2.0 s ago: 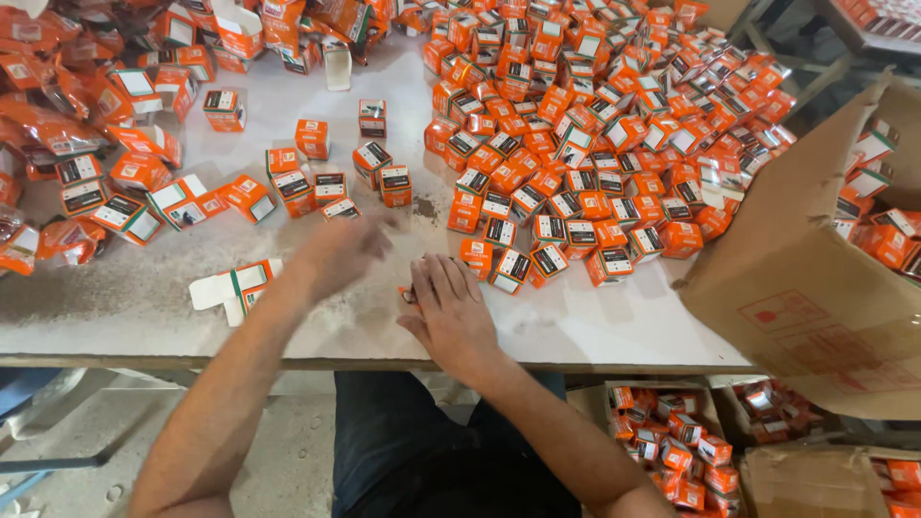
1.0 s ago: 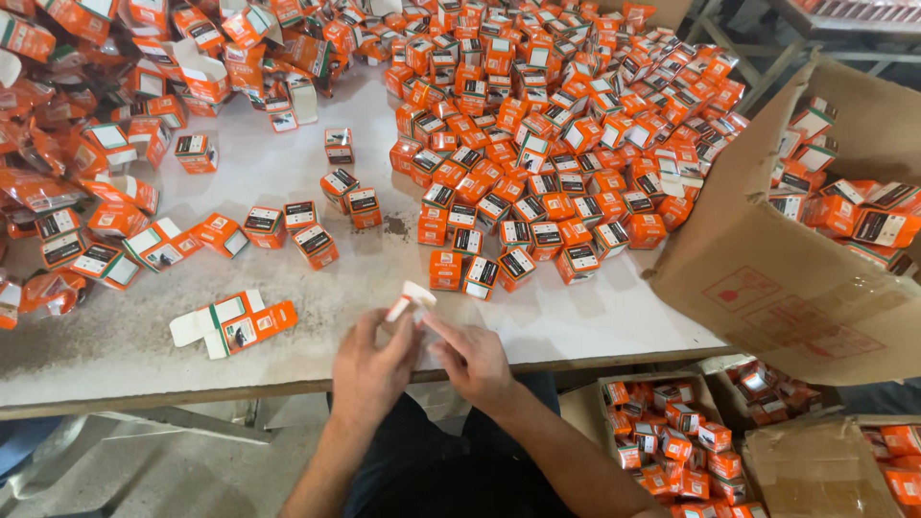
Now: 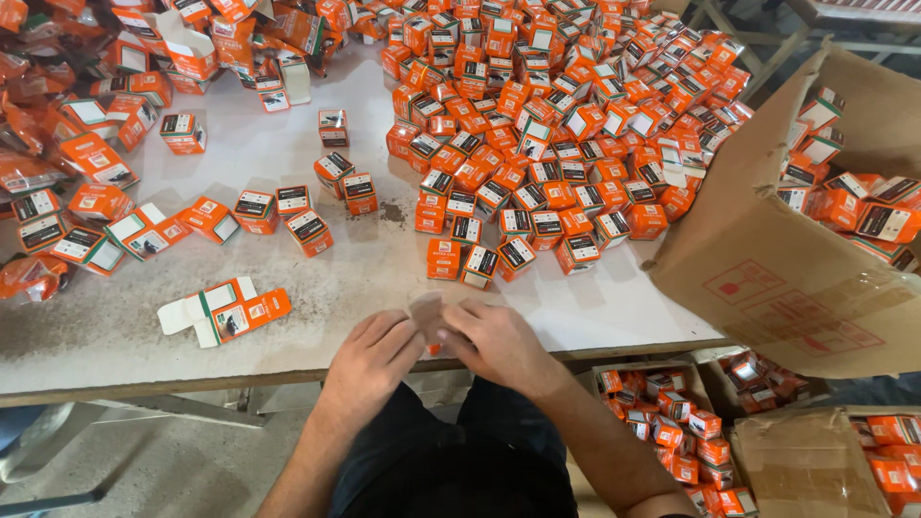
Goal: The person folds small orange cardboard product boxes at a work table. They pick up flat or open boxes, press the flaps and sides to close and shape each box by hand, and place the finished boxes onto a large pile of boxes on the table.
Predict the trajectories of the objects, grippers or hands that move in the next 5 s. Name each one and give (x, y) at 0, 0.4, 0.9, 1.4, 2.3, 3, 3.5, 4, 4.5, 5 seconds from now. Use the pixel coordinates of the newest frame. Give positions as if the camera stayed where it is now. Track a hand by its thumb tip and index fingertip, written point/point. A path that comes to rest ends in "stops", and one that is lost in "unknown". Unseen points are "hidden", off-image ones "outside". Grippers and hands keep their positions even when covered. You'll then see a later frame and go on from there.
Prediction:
small orange product box: (429, 322) (432, 328) (430, 307) (430, 310) (436, 304) (442, 310) (443, 322) (447, 319) hidden hidden
orange plastic packet: hidden (463, 344) (478, 319) (434, 311) hidden hidden hidden hidden hidden hidden
left hand: (410, 364)/(417, 337) (443, 359)/(413, 349) (436, 333)/(425, 289) (443, 342)/(434, 292) (436, 346)/(433, 316) (441, 344)/(437, 323) (434, 344)/(419, 327) (439, 352)/(435, 341) (502, 239)/(473, 179) (336, 250)/(275, 180)
right hand: (443, 333)/(442, 311) (458, 324)/(462, 317) (474, 346)/(481, 303) (463, 336)/(436, 310) (441, 334)/(439, 299) (455, 339)/(446, 311) (455, 345)/(445, 314) (458, 349)/(445, 321) (468, 261)/(464, 204) (476, 327)/(476, 275)

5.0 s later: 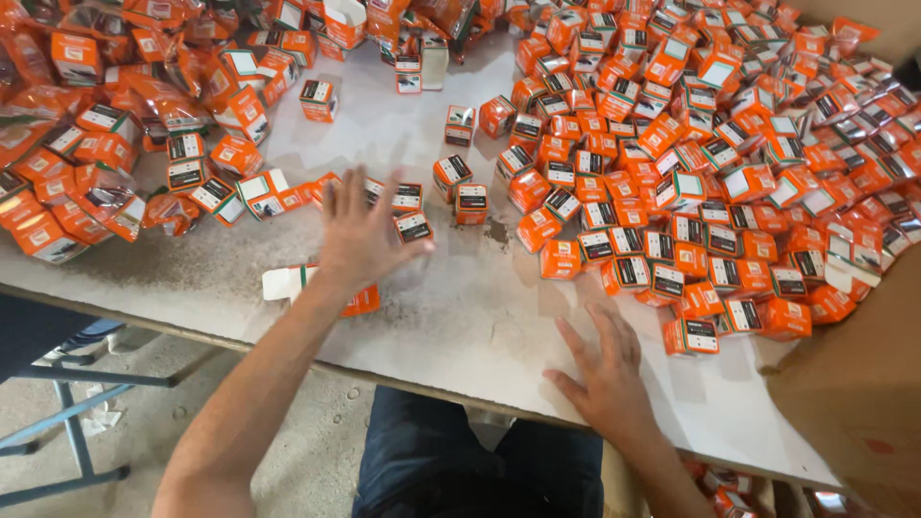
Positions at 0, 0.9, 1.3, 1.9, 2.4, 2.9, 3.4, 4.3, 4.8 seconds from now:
small orange product box: (433, 60) (433, 60) (433, 60) (449, 89) (428, 119) (381, 258) (333, 321) (462, 263) (446, 336)
small orange product box: hidden hidden hidden hidden hidden (329, 197) (345, 188) (374, 173) (375, 197)
small orange product box: hidden hidden hidden outside (402, 27) (419, 74) stops
orange plastic packet: hidden hidden hidden hidden hidden hidden hidden (498, 280) (482, 346)
orange plastic packet: hidden hidden hidden hidden (459, 61) (422, 183) (428, 191) stops
small orange product box: (413, 230) (471, 200) (471, 200) (471, 200) (471, 200) hidden hidden hidden hidden
small orange product box: (318, 99) (345, 107) (478, 120) hidden hidden hidden hidden hidden hidden
left hand: (431, 248)/(393, 166) (391, 115)/(346, 51) (499, 124)/(482, 100) (475, 67)/outside (458, 97)/(442, 69) (428, 221)/(414, 174) (328, 229)/(289, 198) (395, 160)/(360, 127) (381, 205)/(366, 168)
right hand: (551, 371)/(568, 320) (553, 376)/(568, 338) (550, 380)/(564, 341) (556, 394)/(565, 367) (577, 389)/(572, 377) (517, 364)/(516, 331) (393, 235)/(384, 191) (462, 277)/(482, 236) (464, 334)/(462, 312)

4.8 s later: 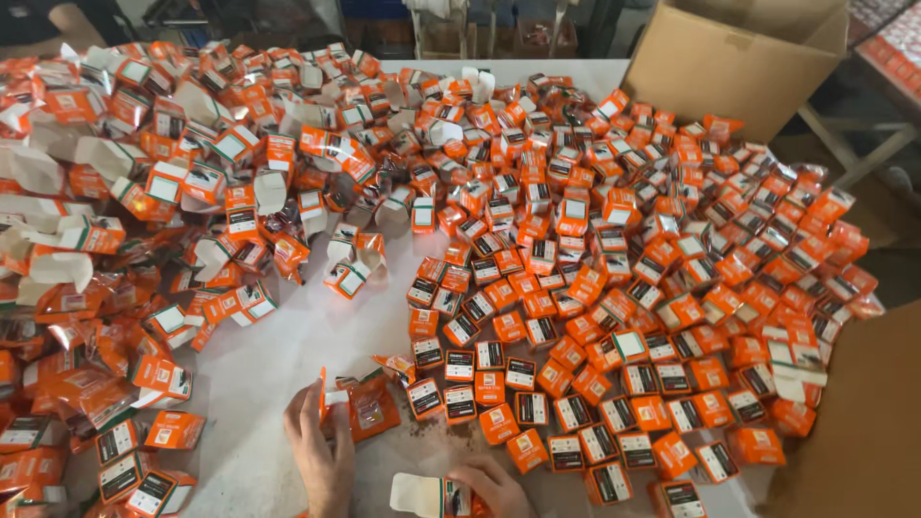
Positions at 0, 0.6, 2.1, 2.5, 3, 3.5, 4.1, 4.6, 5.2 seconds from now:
small orange product box: (442, 496) (451, 459) outside outside outside outside outside outside outside
orange plastic packet: (479, 505) (493, 493) (558, 511) outside outside hidden hidden hidden hidden
left hand: (340, 406)/(317, 378) (418, 495)/(413, 465) outside outside/(476, 506) outside/(466, 514) outside outside outside outside
right hand: (458, 496)/(451, 472) (461, 492)/(475, 453) outside/(571, 483) outside outside outside outside outside outside

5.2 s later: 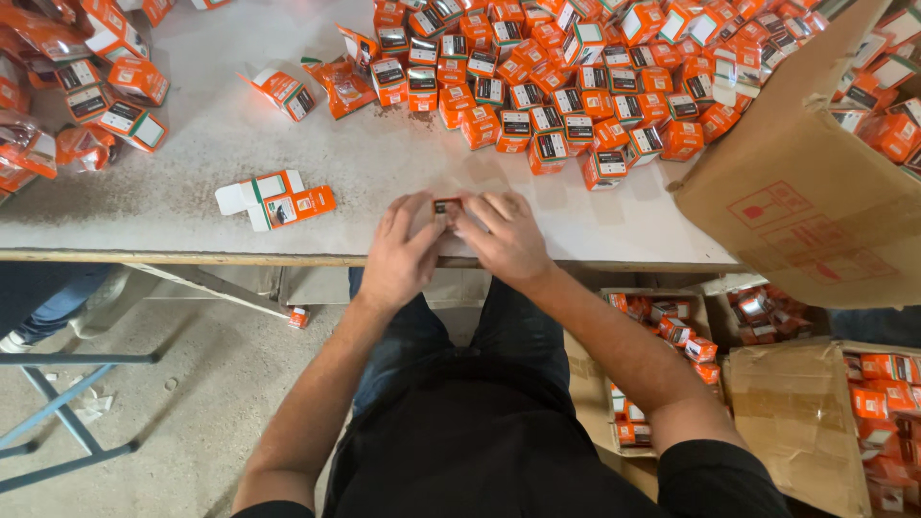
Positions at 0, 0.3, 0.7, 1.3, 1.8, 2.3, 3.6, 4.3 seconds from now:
small orange product box: (446, 211) (496, 153) stops
small orange product box: (283, 94) (289, 83) (252, 129) (303, 196) (431, 213) (461, 223) (457, 208) (458, 204)
orange plastic packet: (343, 86) (343, 86) (333, 73) (361, 166) hidden hidden (459, 216) (458, 214)
left hand: (429, 247)/(440, 217) (314, 79)/(274, 43) (274, 131)/(224, 101) (320, 201)/(265, 174) (438, 228)/(424, 200) (440, 245)/(441, 229) (458, 239)/(455, 186) (456, 234)/(437, 202)
right hand: (460, 232)/(452, 204) (391, 176)/(386, 138) (322, 120)/(310, 52) (347, 179)/(351, 140) (478, 206)/(472, 176) (475, 206)/(475, 200) (479, 232)/(461, 198) (453, 236)/(458, 198)

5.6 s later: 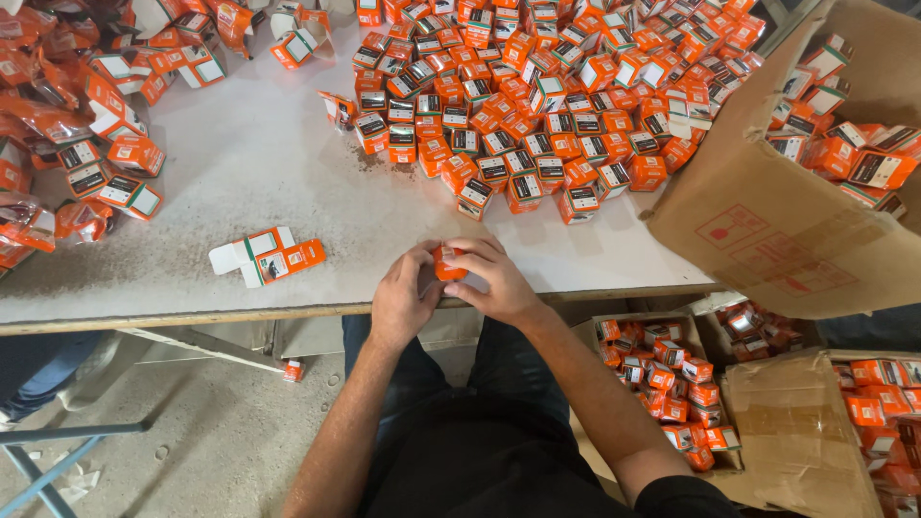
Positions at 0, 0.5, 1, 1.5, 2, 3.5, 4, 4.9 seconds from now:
small orange product box: (450, 262) (450, 259) (442, 189) stops
small orange product box: (294, 48) (294, 48) (294, 48) (294, 48) (287, 20) (431, 255) (430, 247) (444, 248)
small orange product box: hidden hidden (312, 16) (312, 16) (314, 17) (398, 218) (325, 250) (325, 250)
orange plastic packet: (337, 109) (337, 109) (339, 112) (352, 230) hidden hidden hidden hidden
left hand: (441, 284)/(427, 261) (444, 285)/(446, 269) (329, 123)/(337, 74) (342, 235)/(347, 229) (321, 58)/(297, 3) (434, 280)/(431, 240) (426, 286)/(424, 251) (449, 276)/(436, 258)
right hand: (450, 289)/(450, 263) (457, 285)/(448, 259) (428, 214)/(434, 182) (367, 279)/(351, 223) (369, 298)/(344, 288) (420, 227)/(417, 211) (441, 245)/(444, 224) (453, 241)/(459, 228)

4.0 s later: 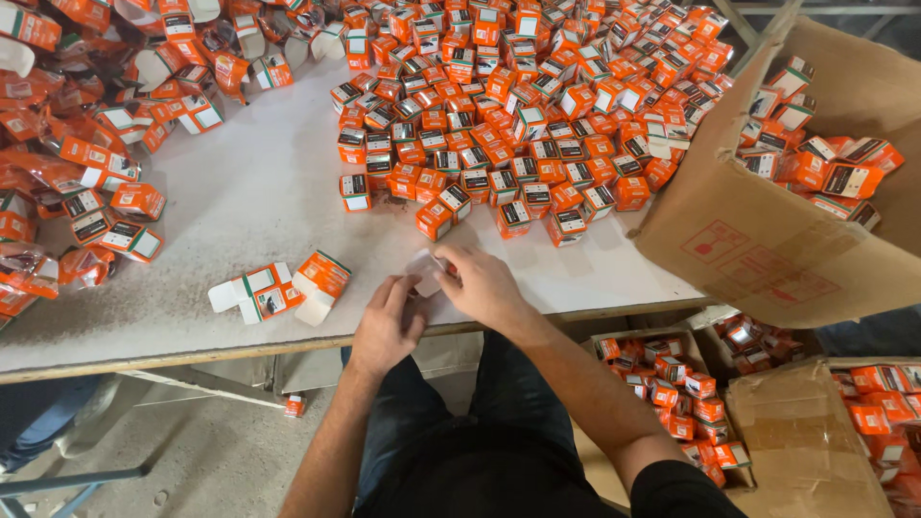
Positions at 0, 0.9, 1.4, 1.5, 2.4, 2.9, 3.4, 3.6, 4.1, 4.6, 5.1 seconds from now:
small orange product box: (423, 276) (437, 277) (440, 287) (438, 285) (443, 285) (453, 279) (453, 287) (454, 293) (457, 291) (465, 260) (477, 217)
orange plastic packet: hidden hidden (476, 285) (455, 272) (444, 287) hidden hidden hidden hidden hidden hidden
left hand: (422, 314)/(418, 280) (443, 303)/(429, 286) (448, 314)/(438, 267) (449, 313)/(435, 264) (444, 315)/(431, 281) (446, 315)/(446, 284) (453, 311)/(444, 295) (452, 310)/(430, 291) (453, 314)/(431, 291) (408, 318)/(413, 296) (155, 258)/(138, 243)
right hand: (434, 274)/(436, 252) (446, 269)/(451, 255) (466, 309)/(471, 269) (462, 300)/(442, 276) (443, 308)/(444, 281) (457, 305)/(466, 269) (461, 297)/(460, 268) (462, 307)/(454, 281) (461, 304)/(457, 287) (475, 274)/(465, 254) (486, 251)/(484, 223)

